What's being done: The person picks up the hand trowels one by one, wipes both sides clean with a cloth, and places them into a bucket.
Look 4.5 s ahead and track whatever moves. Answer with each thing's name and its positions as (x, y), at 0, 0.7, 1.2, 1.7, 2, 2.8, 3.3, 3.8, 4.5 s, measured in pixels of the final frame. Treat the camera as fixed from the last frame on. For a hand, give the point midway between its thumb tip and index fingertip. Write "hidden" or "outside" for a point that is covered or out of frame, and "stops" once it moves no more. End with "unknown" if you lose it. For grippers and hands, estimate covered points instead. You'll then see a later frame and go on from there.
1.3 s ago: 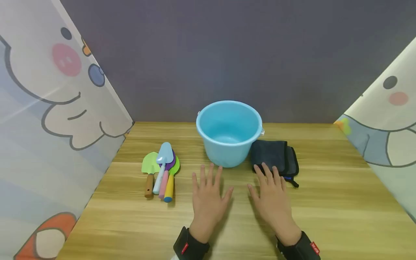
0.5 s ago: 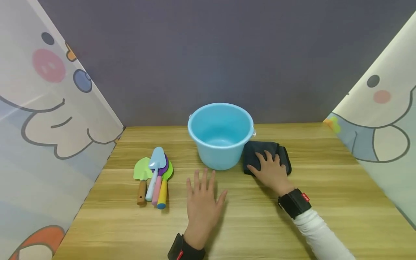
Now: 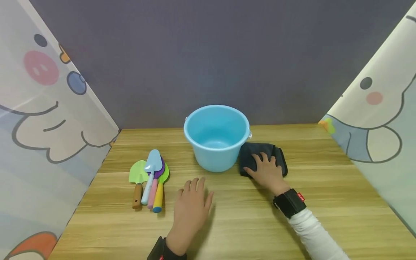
light blue plastic trowel: (152, 172) (152, 172) (151, 171) (151, 171) (151, 171) (151, 169) (154, 163) (168, 166) (191, 184)
dark gray cloth: (262, 159) (262, 159) (262, 159) (262, 159) (262, 159) (263, 159) (264, 161) (263, 159) (269, 149)
left hand: (205, 188) (147, 186) (142, 189) (143, 188) (144, 188) (144, 187) (148, 183) (161, 189) (182, 207)

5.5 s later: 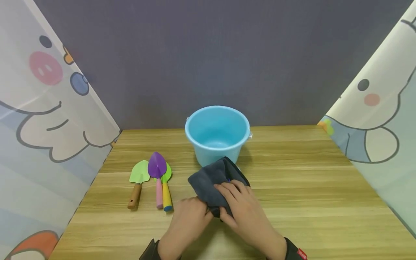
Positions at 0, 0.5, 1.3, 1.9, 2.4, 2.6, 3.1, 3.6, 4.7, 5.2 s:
light blue plastic trowel: hidden hidden (213, 204) (215, 200) (218, 197) (220, 195) (224, 191) (228, 190) stops
dark gray cloth: (218, 183) (220, 184) (225, 181) (228, 178) (230, 176) (232, 176) (239, 173) (247, 169) (262, 165) (264, 164)
left hand: (205, 219) (208, 219) (212, 214) (212, 211) (214, 210) (214, 210) (214, 210) (214, 211) (212, 207) (216, 203)
right hand: (216, 201) (217, 200) (223, 197) (226, 193) (232, 189) (234, 187) (241, 183) (250, 178) (263, 173) (265, 174)

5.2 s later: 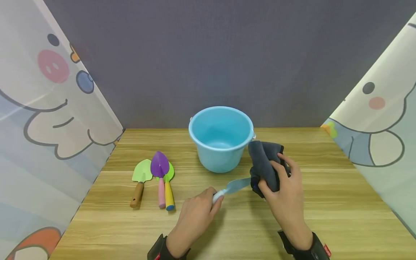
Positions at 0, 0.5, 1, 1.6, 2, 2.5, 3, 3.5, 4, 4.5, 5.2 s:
light blue plastic trowel: (231, 188) (229, 192) (218, 201) (218, 200) (219, 199) (223, 196) (228, 193) (233, 189) (233, 189) (231, 185) (218, 170)
dark gray cloth: (267, 165) (251, 175) (230, 184) (230, 184) (232, 183) (237, 180) (245, 176) (255, 170) (261, 167) (267, 164) (274, 162)
left hand: (218, 203) (222, 202) (220, 203) (219, 203) (219, 204) (223, 202) (224, 202) (223, 201) (223, 199) (218, 196) (209, 187)
right hand: (269, 175) (254, 184) (235, 196) (234, 197) (235, 196) (241, 189) (248, 184) (258, 177) (264, 174) (269, 172) (275, 169)

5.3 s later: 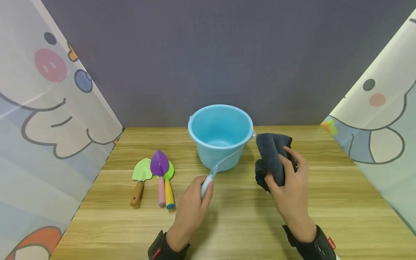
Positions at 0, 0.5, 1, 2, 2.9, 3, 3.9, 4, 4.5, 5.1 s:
light blue plastic trowel: (218, 168) (215, 174) (215, 174) (215, 175) (223, 168) (224, 166) (231, 157) (231, 155) (227, 152) (217, 124)
dark gray cloth: (274, 160) (242, 169) (226, 166) (233, 151) (245, 143) (246, 142) (268, 134) (270, 132) (281, 129) (282, 129)
left hand: (209, 185) (211, 187) (212, 190) (218, 177) (221, 175) (221, 175) (221, 174) (221, 174) (218, 169) (210, 130)
right hand: (274, 167) (243, 179) (227, 179) (230, 163) (243, 153) (245, 151) (264, 140) (266, 138) (277, 134) (276, 133)

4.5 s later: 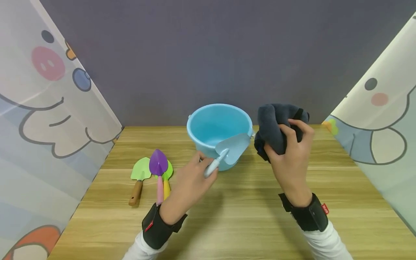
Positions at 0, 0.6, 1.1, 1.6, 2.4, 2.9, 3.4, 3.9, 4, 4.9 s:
light blue plastic trowel: (226, 152) (215, 123) (221, 143) hidden hidden (216, 143) stops
dark gray cloth: (280, 129) (281, 129) (278, 129) (277, 129) (275, 130) (272, 131) (271, 132) (269, 132) stops
left hand: (216, 169) (208, 129) (213, 134) (223, 141) (222, 137) (195, 134) (164, 176) (165, 191) (165, 192) (166, 196)
right hand: (276, 134) (275, 133) (272, 133) (272, 134) (270, 135) (268, 136) (266, 136) stops

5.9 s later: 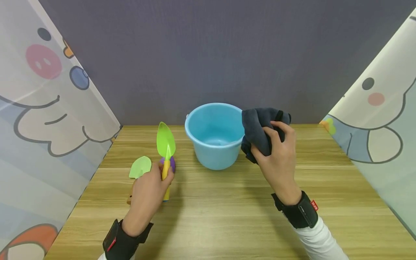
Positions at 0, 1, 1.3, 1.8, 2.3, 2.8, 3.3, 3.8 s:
dark gray cloth: (264, 132) (264, 134) (260, 137) (251, 142) (234, 150) (229, 152) stops
green trowel with yellow handle: (167, 157) (205, 136) (214, 140) (220, 145) (224, 149) (227, 151) stops
left hand: (164, 175) (193, 152) (202, 155) (210, 161) (213, 169) (211, 172) (214, 172) (217, 172)
right hand: (261, 137) (260, 140) (257, 144) (246, 151) (231, 161) (227, 160) stops

